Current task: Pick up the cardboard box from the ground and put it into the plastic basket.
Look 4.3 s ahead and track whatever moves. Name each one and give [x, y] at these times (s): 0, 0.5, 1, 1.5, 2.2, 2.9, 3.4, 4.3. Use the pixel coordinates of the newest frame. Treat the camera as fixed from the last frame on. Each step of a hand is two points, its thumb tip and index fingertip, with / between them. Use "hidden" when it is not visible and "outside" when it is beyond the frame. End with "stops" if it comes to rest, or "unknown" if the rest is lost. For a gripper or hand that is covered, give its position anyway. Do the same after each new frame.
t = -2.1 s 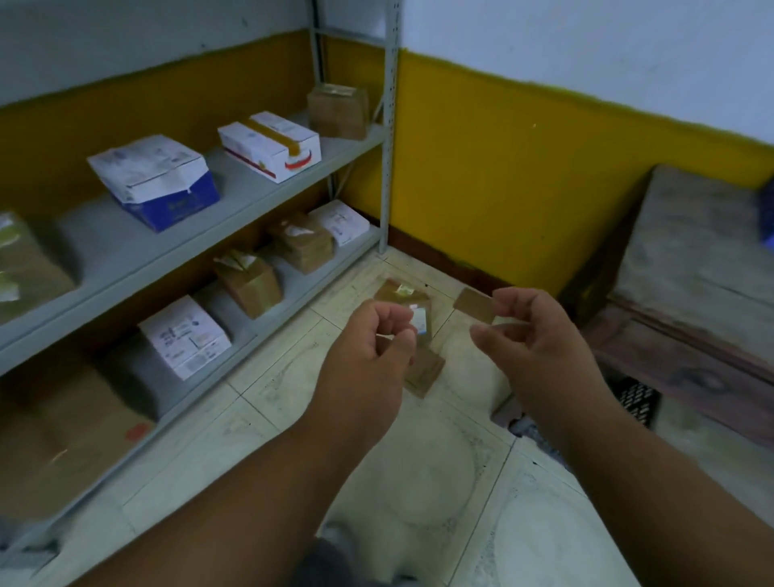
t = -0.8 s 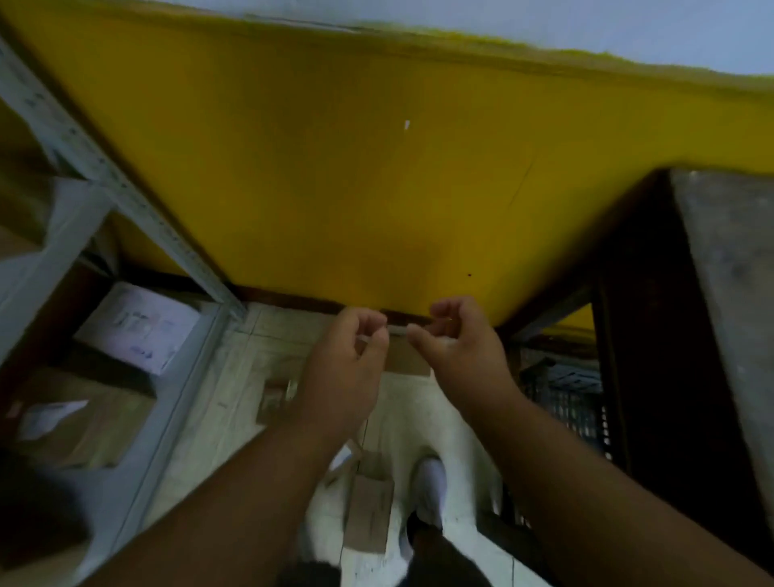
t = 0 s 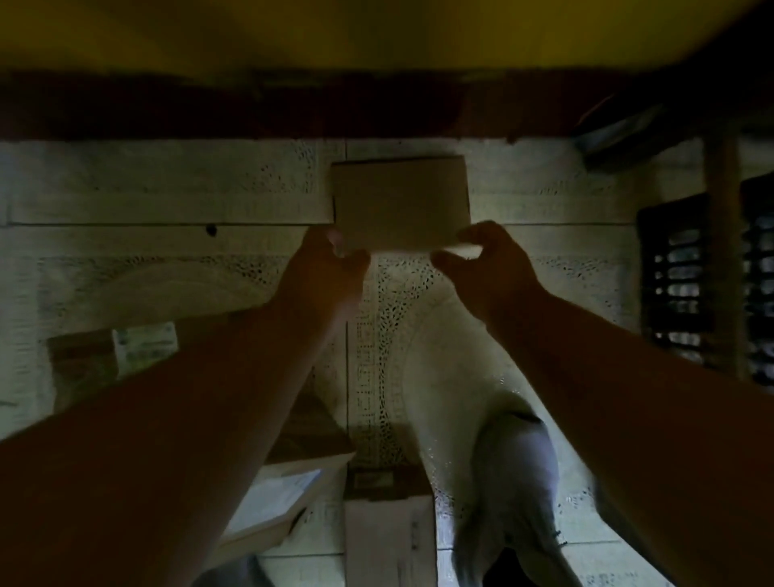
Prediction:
left hand: [362, 245]/[343, 228] [348, 218]/[313, 178] unknown
right hand: [433, 253]/[456, 231] [415, 194]/[464, 176] unknown

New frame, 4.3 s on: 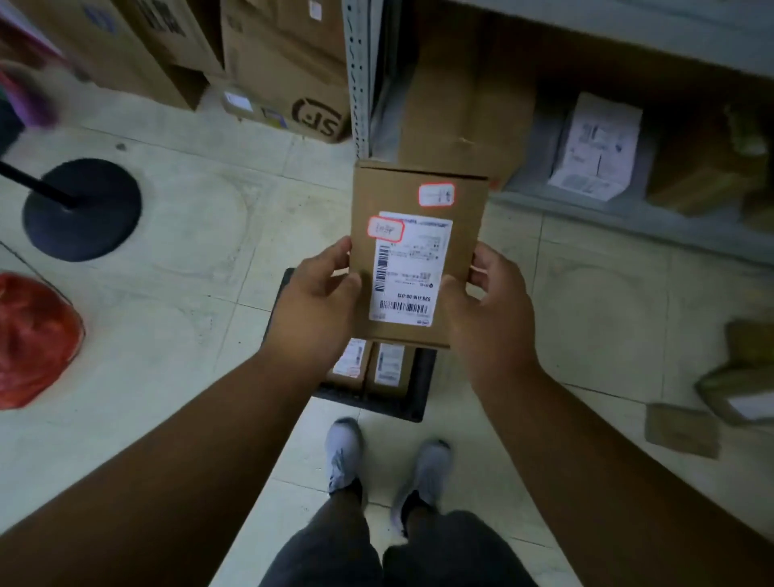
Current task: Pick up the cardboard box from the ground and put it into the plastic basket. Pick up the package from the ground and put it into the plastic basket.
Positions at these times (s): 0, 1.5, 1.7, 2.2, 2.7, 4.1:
flat cardboard box with two red-edged stickers: [414, 254] [397, 354] [400, 374] stops
left hand: [353, 268]/[379, 237] [375, 373]/[378, 356] [385, 342]/[394, 325] [673, 392]/[728, 383] unknown
right hand: [452, 275]/[458, 244] [387, 360]/[392, 353] [408, 338]/[410, 326] outside unknown

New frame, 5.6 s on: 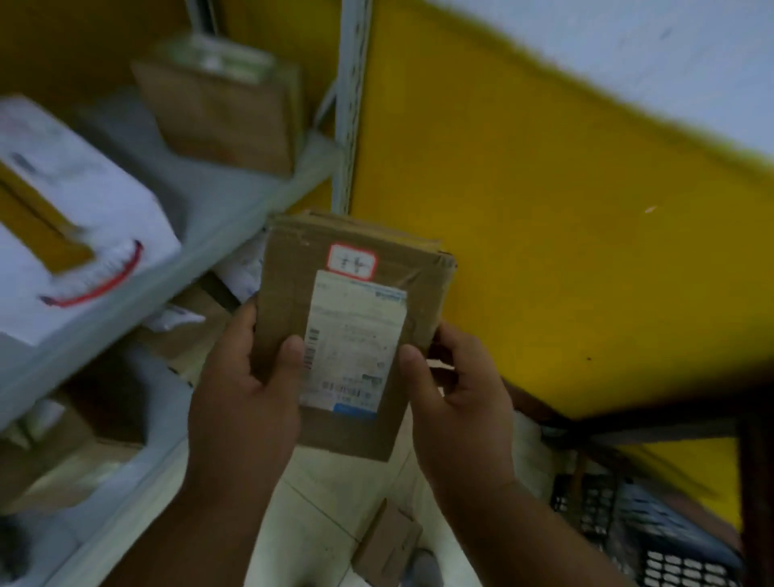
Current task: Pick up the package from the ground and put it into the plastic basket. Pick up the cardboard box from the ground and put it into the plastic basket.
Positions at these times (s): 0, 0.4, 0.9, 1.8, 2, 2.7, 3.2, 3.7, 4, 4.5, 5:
brown package with white and blue label: [351, 335] hidden hidden hidden hidden hidden hidden outside outside hidden hidden
left hand: [298, 335]/[286, 294] [134, 477]/outside unknown

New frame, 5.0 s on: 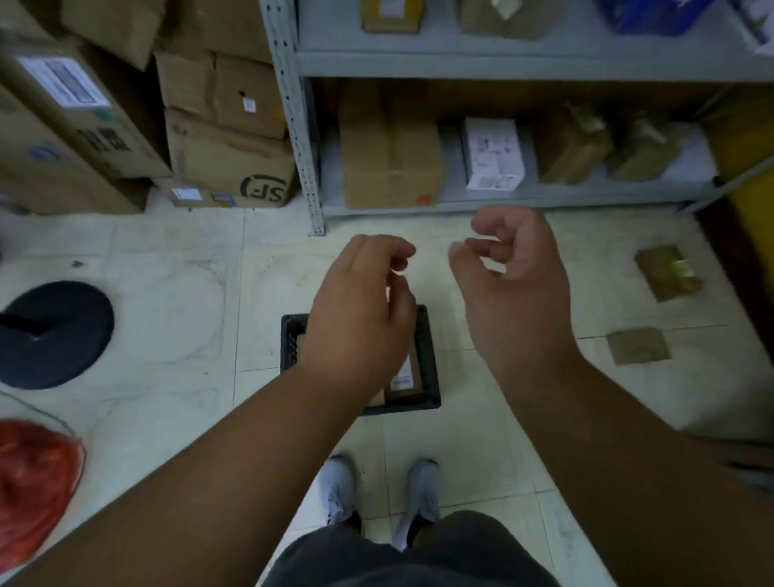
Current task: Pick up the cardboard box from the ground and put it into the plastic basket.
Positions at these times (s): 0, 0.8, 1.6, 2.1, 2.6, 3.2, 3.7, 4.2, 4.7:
small cardboard box with barcode labels: [637, 345] [637, 345] [637, 345] [637, 345] [642, 347] [695, 305] outside outside outside
left hand: [390, 278]/[407, 250] outside outside outside [655, 335]/[650, 330] [716, 281]/[701, 288] outside outside outside
right hand: [455, 241]/[476, 212] outside outside outside [661, 351]/[668, 361] [744, 305]/[726, 314] outside outside outside

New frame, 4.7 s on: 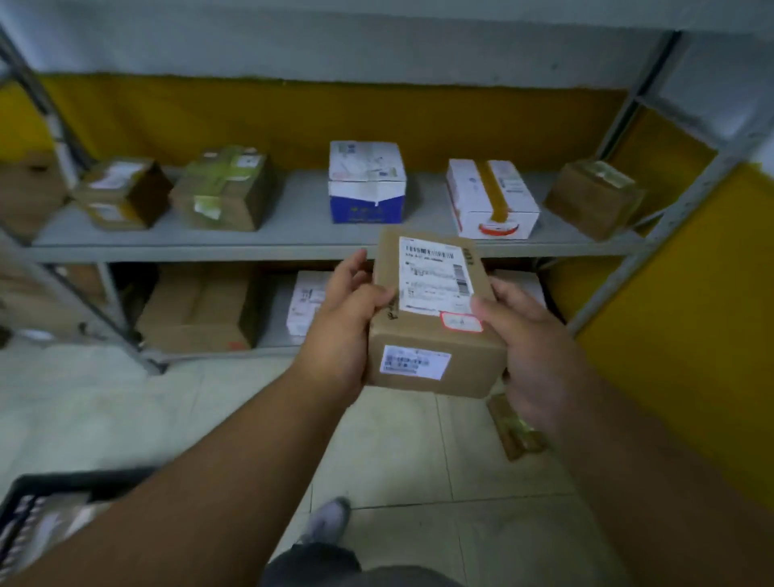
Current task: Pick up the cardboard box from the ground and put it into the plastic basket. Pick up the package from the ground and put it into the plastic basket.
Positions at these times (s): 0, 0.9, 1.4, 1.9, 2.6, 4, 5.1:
small cardboard box with barcode labels: [435, 311] outside outside outside [99, 530] outside hidden
left hand: [391, 296]/[372, 252] outside outside outside [41, 546]/[55, 529] outside [397, 493]/[414, 484]
right hand: [467, 299]/[462, 276] outside outside outside [94, 532]/[107, 525] outside [441, 505]/[498, 488]

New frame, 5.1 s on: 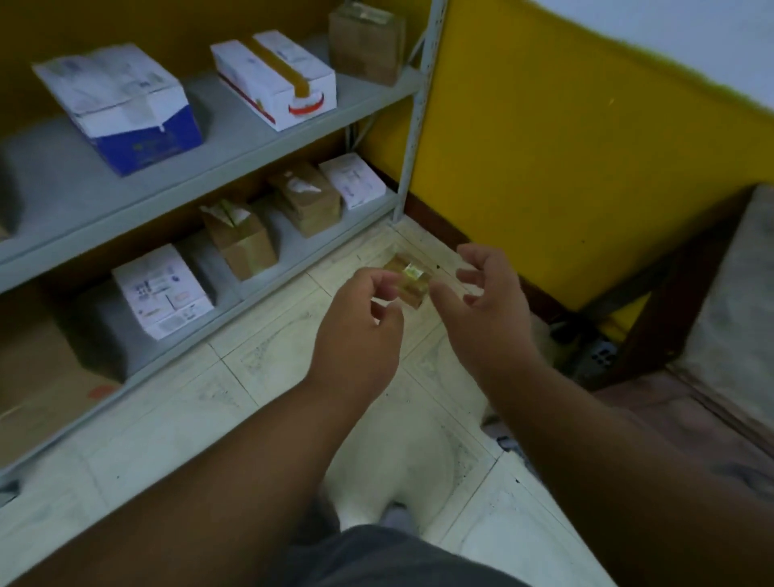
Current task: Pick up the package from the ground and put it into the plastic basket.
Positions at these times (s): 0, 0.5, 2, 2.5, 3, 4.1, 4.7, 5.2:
taped package with yellow label and red print: [409, 280] [409, 280] [403, 277] [416, 215] [446, 0] outside outside outside
left hand: [396, 299]/[406, 279] [396, 153]/[404, 137] [406, 277]/[403, 282] [411, 202]/[400, 196] outside outside unknown
right hand: [431, 280]/[458, 244] [417, 140]/[442, 122] [408, 269]/[415, 266] [428, 203]/[434, 211] outside outside outside unknown

